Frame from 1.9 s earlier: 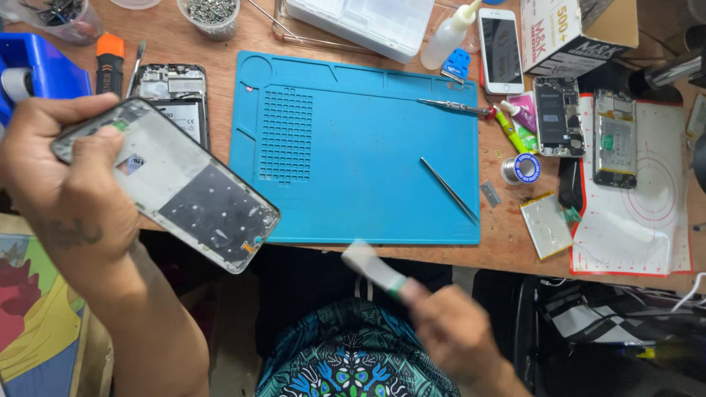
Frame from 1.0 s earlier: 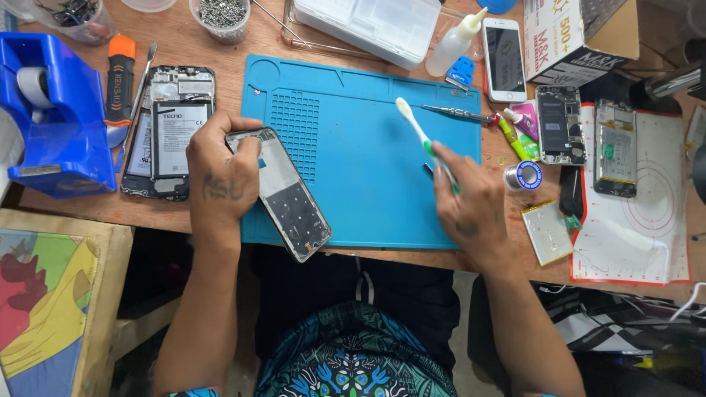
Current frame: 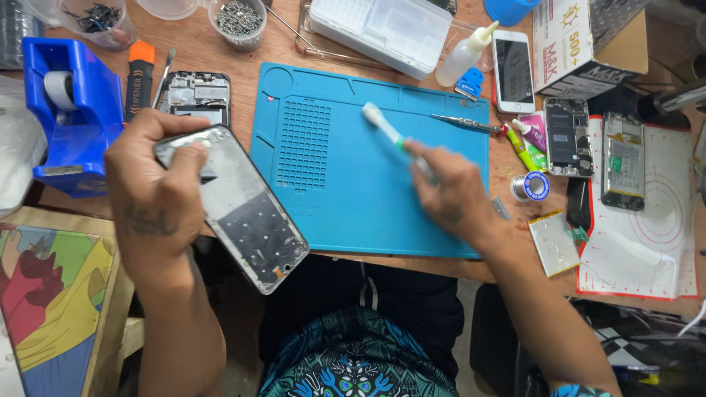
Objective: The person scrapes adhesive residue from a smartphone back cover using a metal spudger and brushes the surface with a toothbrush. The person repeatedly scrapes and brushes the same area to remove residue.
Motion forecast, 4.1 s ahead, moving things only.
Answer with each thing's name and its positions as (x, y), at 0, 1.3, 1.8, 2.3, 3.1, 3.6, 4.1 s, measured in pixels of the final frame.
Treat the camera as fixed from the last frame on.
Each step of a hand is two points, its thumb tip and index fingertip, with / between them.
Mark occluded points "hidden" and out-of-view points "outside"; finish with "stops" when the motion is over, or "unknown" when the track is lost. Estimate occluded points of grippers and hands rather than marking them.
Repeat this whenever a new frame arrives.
black and silver phone frame: (234, 206) (338, 200) (338, 197) (332, 188) (365, 217) (355, 201) (347, 178)
green and white toothbrush: (402, 143) (365, 194) (391, 245) (417, 256) (413, 227) (481, 190) (498, 166)
left hand: (193, 141)/(201, 125) (313, 135)/(318, 136) (312, 139)/(318, 139) (299, 129)/(309, 123) (347, 226)/(332, 210) (346, 210)/(324, 173) (351, 190)/(320, 152)
right hand: (409, 168)/(401, 139) (377, 222)/(368, 191) (405, 278)/(396, 248) (438, 281)/(423, 249) (423, 259)/(417, 228) (488, 216)/(491, 186) (461, 210)/(474, 195)

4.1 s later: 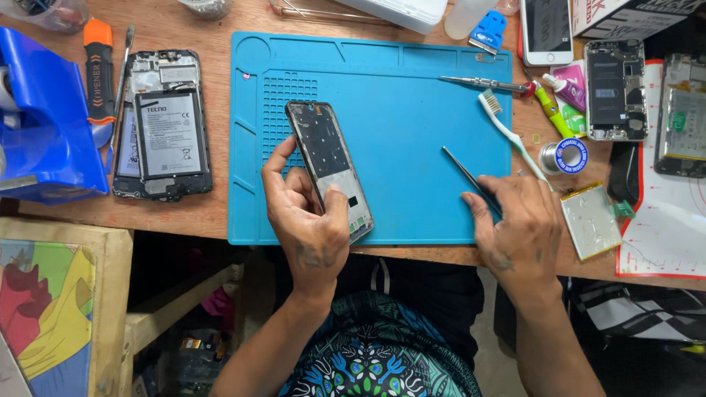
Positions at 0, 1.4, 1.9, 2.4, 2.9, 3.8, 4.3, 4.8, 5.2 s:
black and silver phone frame: (330, 172) (299, 199) (300, 223) (306, 223) (310, 219) stops
metal tweezers used as spudger: (473, 180) (401, 235) (444, 209) (470, 222) (426, 248) (416, 229) (420, 253) (413, 253) (401, 242)
left hand: (334, 186)/(298, 144) (363, 251)/(339, 188) (361, 256)/(328, 179) (370, 254)/(331, 178) (365, 227)/(331, 176) (366, 227)/(332, 176) (366, 225)/(333, 179) (366, 227)/(339, 182) (366, 228)/(333, 179)
right hand: (468, 199)/(484, 182) (384, 230)/(379, 210) (428, 204)/(420, 183) (453, 216)/(449, 193) (408, 232)/(420, 235) (400, 213)/(407, 222) (402, 244)/(410, 243) (396, 246)/(401, 246) (385, 234)/(394, 233)

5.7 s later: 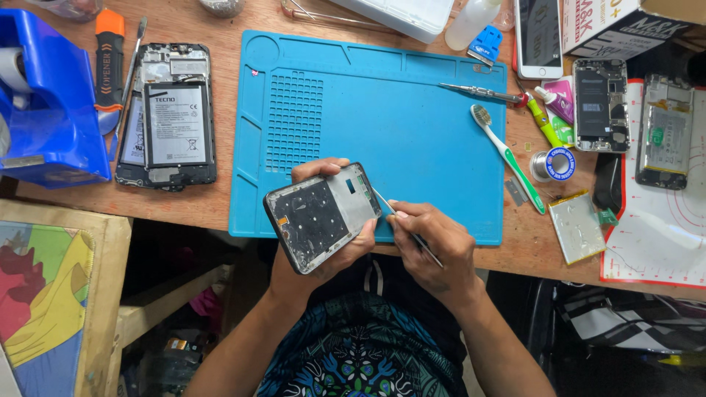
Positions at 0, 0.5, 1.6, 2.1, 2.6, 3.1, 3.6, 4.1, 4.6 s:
metal tweezers used as spudger: (408, 228) (409, 231) (411, 231) (399, 216) (407, 225) (403, 228) (398, 229) (398, 216) (401, 222)
right hand: (391, 222)/(401, 218) (395, 224)/(405, 222) (396, 223)/(404, 221) (386, 210)/(395, 206) (392, 220)/(402, 217) (389, 220)/(397, 218) (387, 219)/(393, 215) (387, 211)/(392, 206) (388, 213)/(395, 208)

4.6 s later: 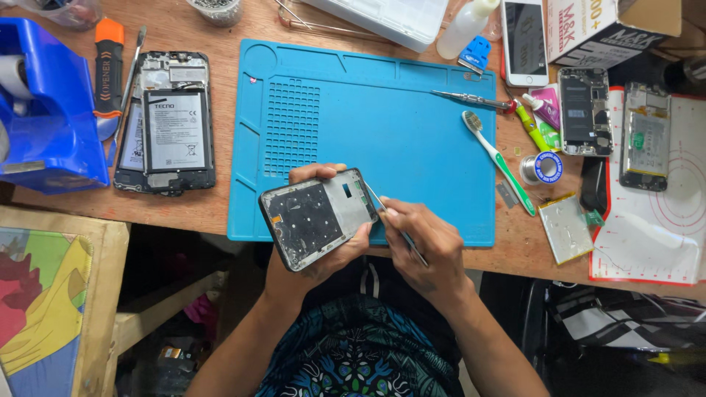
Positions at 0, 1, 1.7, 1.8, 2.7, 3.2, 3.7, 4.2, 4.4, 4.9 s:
black and silver phone frame: (318, 218) (313, 173) (308, 157) (308, 157) (325, 143) (335, 135) (340, 123) stops
metal tweezers used as spudger: (396, 224) (404, 239) (399, 230) (401, 231) (391, 244) (386, 247) (374, 226) (387, 245) (383, 242) (382, 237)
left hand: (368, 230)/(343, 180) (326, 191)/(318, 137) (314, 162)/(322, 135) (316, 160)/(322, 147) (333, 142)/(319, 118) (345, 173)/(341, 174) (341, 171)/(333, 185) (339, 174)/(332, 188) (336, 173)/(331, 180) (338, 176)/(333, 180)
right hand: (383, 215)/(390, 211) (389, 229)/(399, 232) (384, 224)/(393, 222) (385, 223)/(396, 223) (378, 235)/(388, 235) (373, 238)/(384, 238) (373, 240)/(374, 227) (374, 235)/(383, 237) (370, 232)/(378, 234) (372, 230)/(379, 230)

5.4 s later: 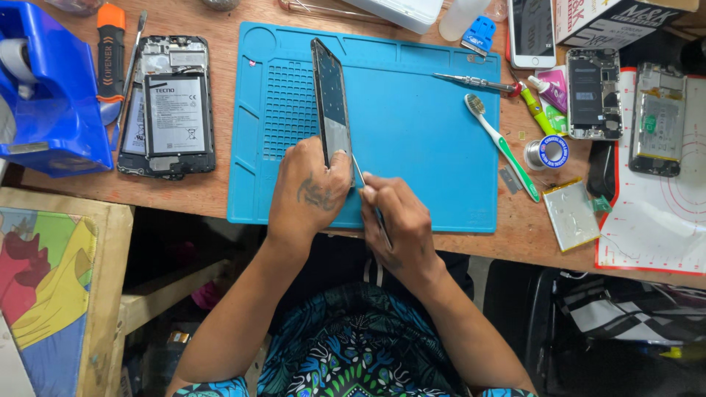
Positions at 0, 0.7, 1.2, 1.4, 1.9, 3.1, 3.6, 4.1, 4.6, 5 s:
black and silver phone frame: (333, 111) (327, 124) (335, 150) (334, 152) (333, 151) (328, 156) (327, 155) (326, 155) (328, 154) (323, 149)
metal tweezers used as spudger: (373, 201) (381, 228) (387, 237) (380, 245) (370, 168) (392, 245) (392, 251) (396, 255) (394, 253) (385, 240)
left hand: (337, 166)/(329, 172) (334, 157)/(333, 145) (341, 186)/(339, 177) (342, 187)/(324, 139) (338, 192)/(314, 127) (336, 192)/(311, 138) (335, 194)/(310, 138) (334, 192)/(309, 135) (335, 194)/(312, 139) (334, 185)/(314, 141)
right hand: (364, 194)/(372, 194) (368, 216)/(378, 219) (372, 229)/(385, 228) (367, 238)/(376, 236) (359, 164)/(367, 158) (376, 234)/(389, 240) (378, 239)/(389, 245) (382, 244)/(396, 249) (382, 238)/(393, 243) (372, 224)/(384, 233)

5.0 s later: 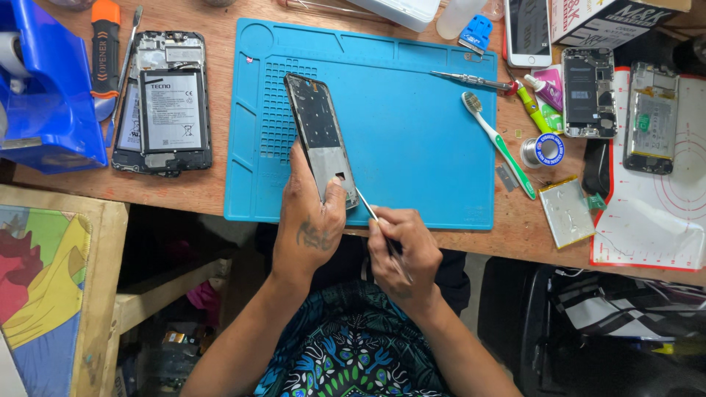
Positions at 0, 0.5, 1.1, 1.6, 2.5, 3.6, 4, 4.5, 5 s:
black and silver phone frame: (321, 143) (320, 144) (330, 181) (327, 186) (328, 187) (327, 188) (326, 188) (305, 152) (285, 163)
green and white toothbrush: (499, 143) (499, 143) (499, 143) (499, 143) (499, 143) (499, 143) (499, 143) (499, 143) (486, 134)
metal tweezers used as spudger: (384, 234) (380, 213) (382, 201) (385, 219) (380, 200) (375, 198) (408, 161) (479, 211) (475, 207)
left hand: (332, 179)/(312, 135) (330, 181)/(308, 134) (338, 211)/(309, 151) (338, 223)/(306, 160) (339, 223)/(308, 164) (339, 223)/(311, 164) (338, 218)/(310, 165) (316, 183)/(303, 142) (293, 194)/(281, 153)
right hand: (370, 218)/(382, 227) (370, 199)/(380, 203) (366, 188)/(376, 190) (372, 206)/(381, 212) (366, 188)/(374, 190) (362, 180)/(370, 184) (393, 148)/(397, 149) (488, 208)/(471, 187) (489, 146)/(488, 123)

